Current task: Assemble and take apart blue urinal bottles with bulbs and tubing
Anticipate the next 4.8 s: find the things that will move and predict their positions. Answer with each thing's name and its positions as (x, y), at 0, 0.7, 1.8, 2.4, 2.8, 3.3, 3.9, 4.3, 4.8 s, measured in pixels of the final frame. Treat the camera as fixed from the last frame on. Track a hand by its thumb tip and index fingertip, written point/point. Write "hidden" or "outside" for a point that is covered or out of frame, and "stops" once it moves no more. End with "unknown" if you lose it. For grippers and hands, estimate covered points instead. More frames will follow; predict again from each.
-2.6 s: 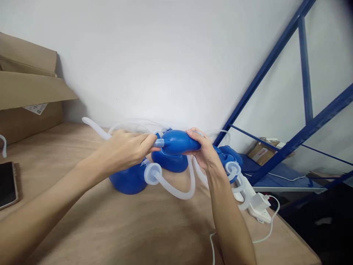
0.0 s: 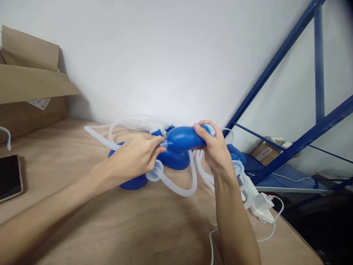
blue bulb with handle: (186, 138) (184, 137) (186, 125) (187, 124) (187, 124) (186, 125) (189, 126) stops
translucent tubing with cap: (181, 192) (181, 192) (180, 197) (181, 197) (181, 197) (181, 197) (182, 199) stops
small metal hose clip: hidden hidden (142, 106) (137, 111) (138, 114) (152, 122) (154, 122) (155, 124) (158, 124)
left hand: (162, 145)/(161, 149) (164, 145)/(160, 151) (151, 114)/(154, 118) (144, 116)/(145, 120) (144, 120)/(142, 137) (157, 128)/(143, 141) (161, 129)/(143, 142) (162, 130)/(144, 143) (161, 129)/(145, 147)
right hand: (193, 123)/(197, 126) (192, 126)/(196, 126) (200, 116)/(197, 121) (205, 115)/(203, 121) (205, 116)/(203, 122) (201, 124)/(205, 122) (200, 133)/(211, 127) (197, 135)/(209, 128) (200, 133)/(211, 127)

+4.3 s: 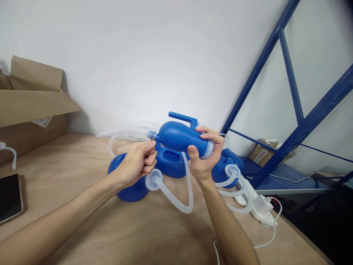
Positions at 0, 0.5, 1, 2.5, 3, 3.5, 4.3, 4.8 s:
blue urinal bottle: (131, 189) (131, 189) (131, 189) (126, 179) (128, 175) (133, 176) (99, 125) (85, 127)
blue bulb with handle: (181, 138) (183, 137) (173, 137) (131, 147) (131, 146) (131, 146) (68, 84) (84, 93)
translucent tubing with cap: (180, 206) (181, 207) (184, 207) (182, 199) (183, 198) (178, 196) (126, 180) (97, 171)
small metal hose clip: (152, 136) (155, 136) hidden (114, 144) (114, 143) (114, 143) (29, 76) (61, 81)
left hand: (159, 141)/(143, 154) (158, 141)/(144, 158) (150, 145)/(149, 140) (123, 149)/(119, 137) (149, 189)/(152, 163) (141, 186)/(146, 170) (97, 136)/(85, 108) (88, 129)/(90, 109)
right hand: (189, 144)/(200, 138) (192, 143)/(201, 136) (182, 137)/(191, 123) (141, 184)/(138, 168) (178, 159)/(183, 148) (200, 132)/(198, 135) (166, 138)/(166, 138) (134, 134)/(137, 132)

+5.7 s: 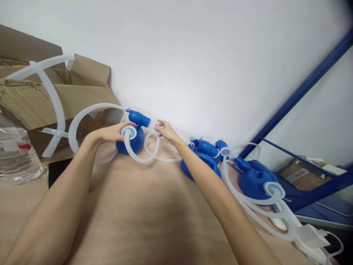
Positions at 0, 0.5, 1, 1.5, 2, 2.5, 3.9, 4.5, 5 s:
blue urinal bottle: (130, 142) (129, 130) (134, 133) stops
blue bulb with handle: (139, 118) (133, 113) stops
translucent tubing with cap: (144, 161) (132, 152) (131, 150) stops
blue urinal bottle: (202, 166) (201, 169) (200, 169) (203, 183) (207, 194) (195, 179) (153, 163) (153, 163) (145, 163)
blue bulb with handle: (208, 149) (208, 149) (208, 149) (208, 149) (205, 162) (212, 159) (188, 170) (172, 146) (161, 138)
translucent tubing with cap: (167, 160) (167, 160) (167, 160) (175, 167) (165, 163) (169, 157) (194, 154) (191, 137) (188, 150)
left hand: (133, 141)/(138, 126) (122, 130)/(114, 124) (122, 108)/(119, 108) (172, 158)/(174, 144) (205, 193)/(198, 161) (192, 185)/(193, 161) (144, 133)/(141, 129) (158, 141)/(160, 136) (148, 134)/(149, 131)
right hand: (154, 126)/(156, 120) (190, 157)/(188, 148) (199, 172)/(198, 153) (206, 184)/(197, 163) (204, 162)/(204, 155) (208, 156)/(206, 157) (177, 177)/(178, 157) (166, 146)/(168, 135) (138, 182)/(138, 163)

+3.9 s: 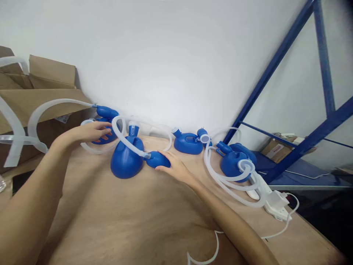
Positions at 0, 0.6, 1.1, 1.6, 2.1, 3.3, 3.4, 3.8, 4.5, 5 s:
blue urinal bottle: (127, 158) (127, 158) (120, 160) (121, 158) (122, 141) (104, 148) stops
blue bulb with handle: (158, 160) (141, 139) (131, 133) (128, 132) (127, 126) (99, 128) stops
translucent tubing with cap: (167, 144) (162, 128) (162, 142) (164, 141) (171, 143) (156, 148) (157, 149) (155, 143) (153, 139) (141, 147)
blue urinal bottle: (188, 143) (188, 143) (188, 143) (188, 143) (188, 143) (178, 149) (178, 150) (184, 156) (188, 164) (187, 164)
blue bulb with handle: (203, 135) (203, 135) (203, 135) (203, 135) (203, 135) hidden hidden hidden (207, 159) (206, 161)
left hand: (116, 131)/(115, 128) (132, 136)/(136, 132) (121, 131)/(125, 129) (112, 127)/(119, 124) (140, 155)/(142, 156) (132, 147)/(125, 146) unknown
right hand: (154, 168)/(155, 150) (140, 141)/(143, 129) (117, 180)/(116, 161) (118, 177)/(118, 158) (121, 168)/(117, 158) (182, 143)/(186, 142) (179, 145)/(183, 142) (194, 153)/(193, 154) (194, 154)/(191, 148) (191, 146)/(186, 150)

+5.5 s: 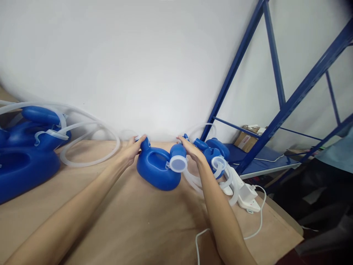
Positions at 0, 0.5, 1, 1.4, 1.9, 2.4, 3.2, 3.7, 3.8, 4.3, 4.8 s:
blue urinal bottle: (158, 168) (145, 152) (134, 171) (139, 173) (142, 179) (140, 179) (140, 179) (145, 177) (146, 177) (146, 180) (147, 176)
blue bulb with handle: (178, 158) hidden (154, 187) (154, 183) (150, 207) stops
translucent tubing with cap: (137, 138) (131, 94) (105, 135) (103, 143) (88, 146) (95, 149) (94, 153) (88, 175) (106, 201) stops
white sealing ring: hidden hidden hidden hidden hidden hidden (107, 158) (107, 158) (112, 157) (117, 160) (106, 167)
small metal hose clip: hidden hidden (156, 154) (154, 155) (153, 174) stops
left hand: (146, 133)/(143, 136) (149, 126)/(142, 102) (124, 140)/(113, 133) (125, 145)/(114, 148) (126, 161)/(129, 154) (130, 158)/(131, 163) (86, 114)/(94, 130) (126, 146)/(123, 153) (128, 149)/(123, 156) (131, 165)/(113, 165) (111, 178)/(101, 178)
right hand: (178, 135)/(174, 136) (171, 137)/(165, 115) (158, 137)/(154, 128) (161, 142)/(155, 136) (154, 151)/(148, 150) (153, 153)/(147, 153) (154, 154)/(148, 161) (158, 153)/(154, 160) (159, 152)/(155, 160) (159, 155)/(156, 163) (161, 150)/(158, 156)

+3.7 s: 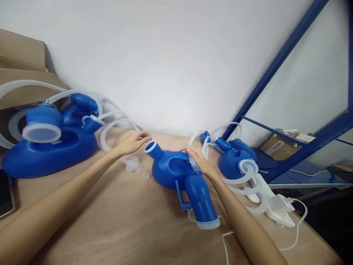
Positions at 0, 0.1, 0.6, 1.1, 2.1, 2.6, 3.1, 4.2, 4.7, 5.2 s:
blue urinal bottle: (172, 169) (173, 170) (175, 172) (174, 169) (178, 174) stops
blue bulb with handle: (201, 199) (201, 199) (201, 199) (201, 199) (160, 144) (149, 129) (144, 127) (172, 154) (122, 123) (119, 144)
translucent tubing with cap: (122, 159) (137, 185) (137, 185) (137, 185) (134, 198) (136, 197) (137, 199) (143, 194) (139, 193) (137, 194)
white sealing ring: (150, 146) (152, 147) (158, 150) (146, 155) (128, 164) stops
small metal hose clip: (195, 168) (195, 168) (195, 168) (195, 168) (192, 121) (182, 125) (184, 124) hidden (189, 133) (145, 159)
left hand: (154, 137)/(150, 144) (157, 140)/(151, 147) (161, 156)/(144, 154) (139, 165)/(131, 163) (160, 136)/(163, 133) (151, 141)/(148, 100) (146, 136)/(142, 97) (172, 162)/(169, 143) (131, 126)/(126, 111) (124, 150)/(123, 135)
right hand: (185, 147)/(178, 154) (186, 147)/(180, 154) (186, 149)/(180, 157) (188, 146)/(182, 151) (206, 109)/(200, 110) (177, 122)/(179, 144) (182, 122)/(186, 140) (208, 119)/(206, 136) (188, 118)/(181, 128) (142, 163)/(161, 178)

